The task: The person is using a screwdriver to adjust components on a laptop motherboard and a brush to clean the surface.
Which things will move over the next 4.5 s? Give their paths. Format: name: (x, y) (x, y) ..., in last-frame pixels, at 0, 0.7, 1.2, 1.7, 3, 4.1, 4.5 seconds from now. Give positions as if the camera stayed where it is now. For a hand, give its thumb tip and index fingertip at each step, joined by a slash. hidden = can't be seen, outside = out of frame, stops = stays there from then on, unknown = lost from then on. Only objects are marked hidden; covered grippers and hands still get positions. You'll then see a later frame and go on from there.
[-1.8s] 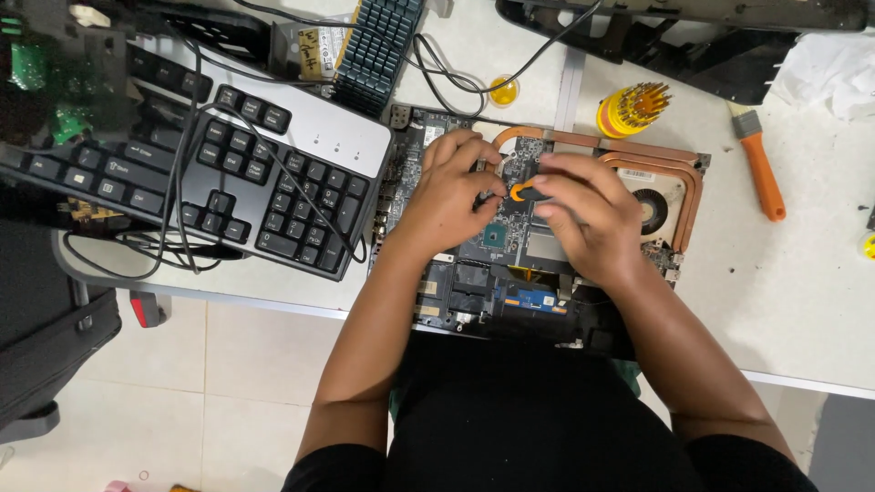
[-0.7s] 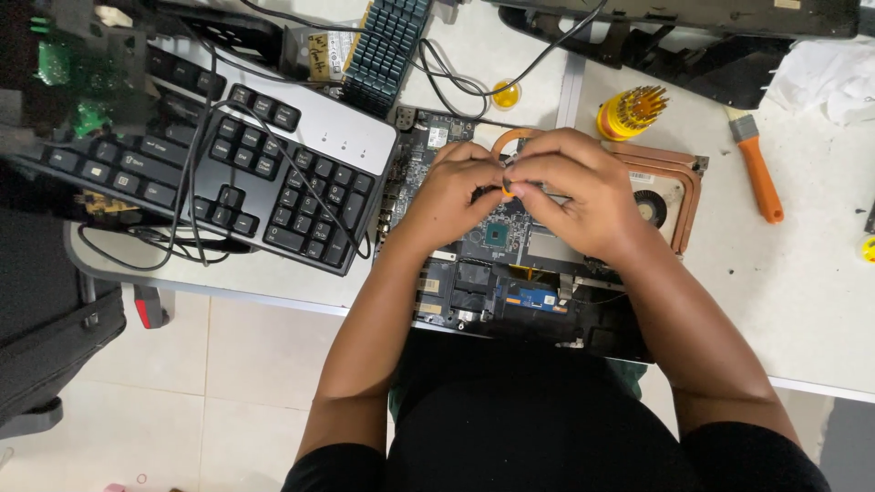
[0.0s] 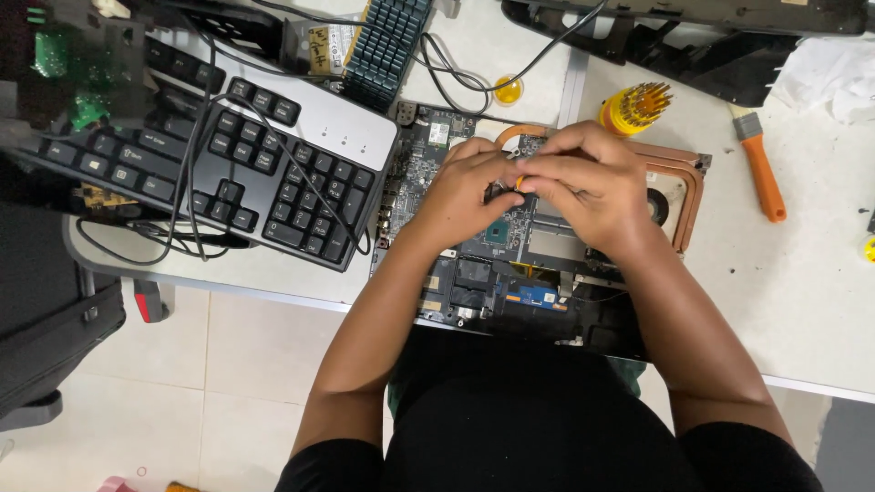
orange and black screwdriver: (521, 180) (523, 176) (516, 180) (537, 174) (601, 185) (598, 191) (597, 192)
left hand: (515, 197)/(519, 180) (503, 188)/(523, 166) (516, 193)/(521, 165) (511, 192)/(520, 174) (507, 191)/(500, 192) (505, 192)/(501, 190) (503, 193)/(508, 190)
right hand: (524, 174)/(523, 164) (527, 167)/(521, 155) (519, 174)/(516, 162) (529, 177)/(531, 147) (594, 186)/(607, 173) stops

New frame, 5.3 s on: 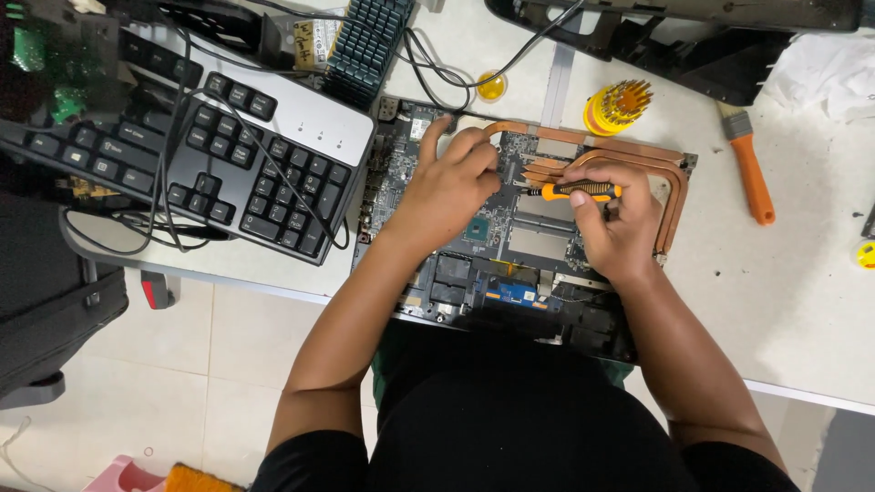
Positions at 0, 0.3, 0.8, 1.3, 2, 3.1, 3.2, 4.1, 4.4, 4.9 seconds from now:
orange and black screwdriver: (577, 190) (577, 190) (578, 191) (569, 190) (550, 192) (538, 188) (527, 187) (506, 181) (512, 183) (518, 180)
left hand: (493, 177)/(488, 187) (494, 170)/(487, 185) (488, 176)/(488, 186) (482, 186)/(487, 187) stops
right hand: (576, 189)/(589, 177) (576, 190)/(588, 177) (577, 188)/(589, 177) (565, 193)/(584, 178) (545, 199)/(565, 181) (534, 193)/(551, 174) (527, 191)/(532, 175) (519, 184)/(519, 169) (519, 188)/(521, 177) (528, 185)/(534, 172)

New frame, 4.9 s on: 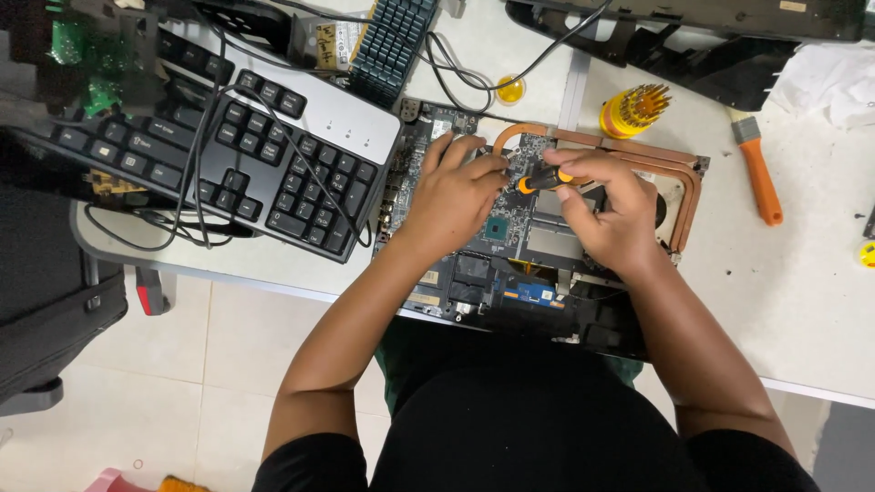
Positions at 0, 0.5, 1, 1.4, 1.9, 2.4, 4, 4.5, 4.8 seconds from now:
orange and black screwdriver: (543, 179) (549, 180) (559, 177) (591, 165) (594, 163) (585, 168) (533, 243) stops
orange-handled brush: (755, 164) (755, 164) (755, 164) (755, 164) (755, 164) (755, 164) hidden (560, 207) (572, 193)
left hand: (496, 190)/(505, 184) (508, 188)/(505, 187) (508, 189)/(501, 187) (506, 189)/(506, 190) (514, 175)/(515, 183) (496, 179)/(496, 182) (478, 200)/(496, 177) (487, 193)/(501, 182) (483, 200)/(503, 185)
right hand: (552, 184)/(559, 171) (568, 184)/(573, 171) (573, 186)/(599, 160) (608, 166)/(640, 143) (610, 160)/(642, 137) (600, 167)/(618, 149) unknown

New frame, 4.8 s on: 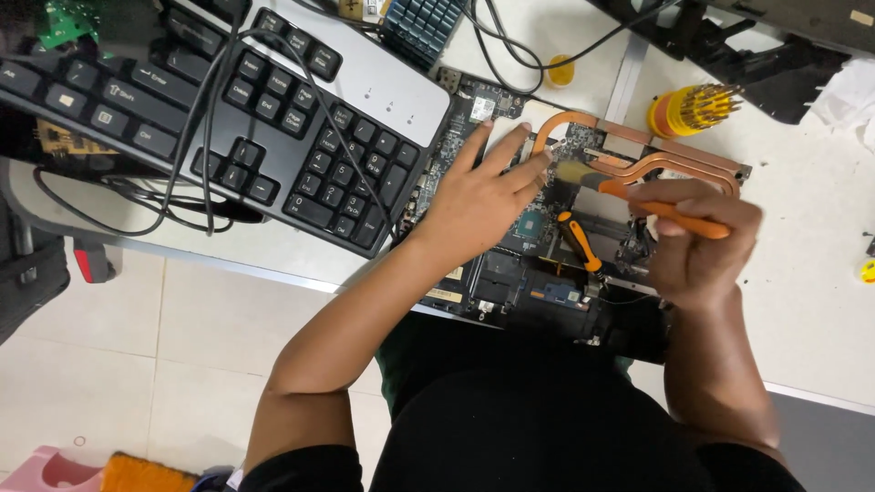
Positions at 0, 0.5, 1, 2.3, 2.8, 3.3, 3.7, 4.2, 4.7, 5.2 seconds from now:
orange-handled brush: (640, 200) (759, 210) (559, 208) (516, 186) (512, 140) (565, 149) (631, 149) (686, 163) (700, 172) (737, 178)
left hand: (518, 192)/(542, 178) (504, 205)/(510, 169) (495, 244)/(457, 188) (423, 239)/(403, 194) (429, 230)/(423, 177) (432, 209)/(439, 163) (444, 204)/(443, 161) (445, 205)/(441, 161) stops
right hand: (675, 219)/(691, 215) (830, 243)/(841, 233) (562, 220)/(576, 208) (540, 200)/(548, 184) (525, 187)/(528, 172) (578, 166)/(579, 157) (641, 137)/(640, 131) (721, 141)/(712, 138) (744, 158)/(742, 153) (793, 166)/(799, 163)

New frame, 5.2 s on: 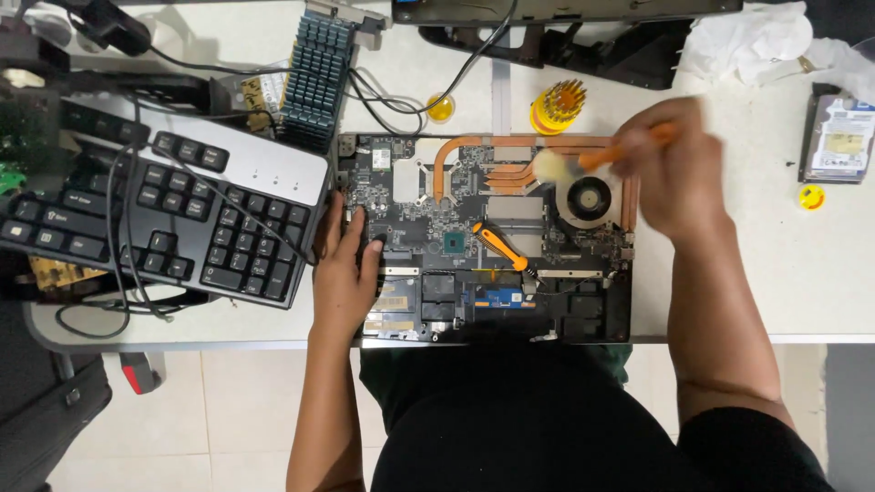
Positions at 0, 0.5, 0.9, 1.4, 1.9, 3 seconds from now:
orange-handled brush: (607, 153) (665, 154) (702, 146) (632, 191) (646, 193) (638, 235)
right hand: (641, 131)/(645, 126) (674, 132)/(686, 127) (732, 134)/(736, 134) (662, 172)/(666, 174) (662, 163)/(672, 159) (655, 249)/(663, 236)

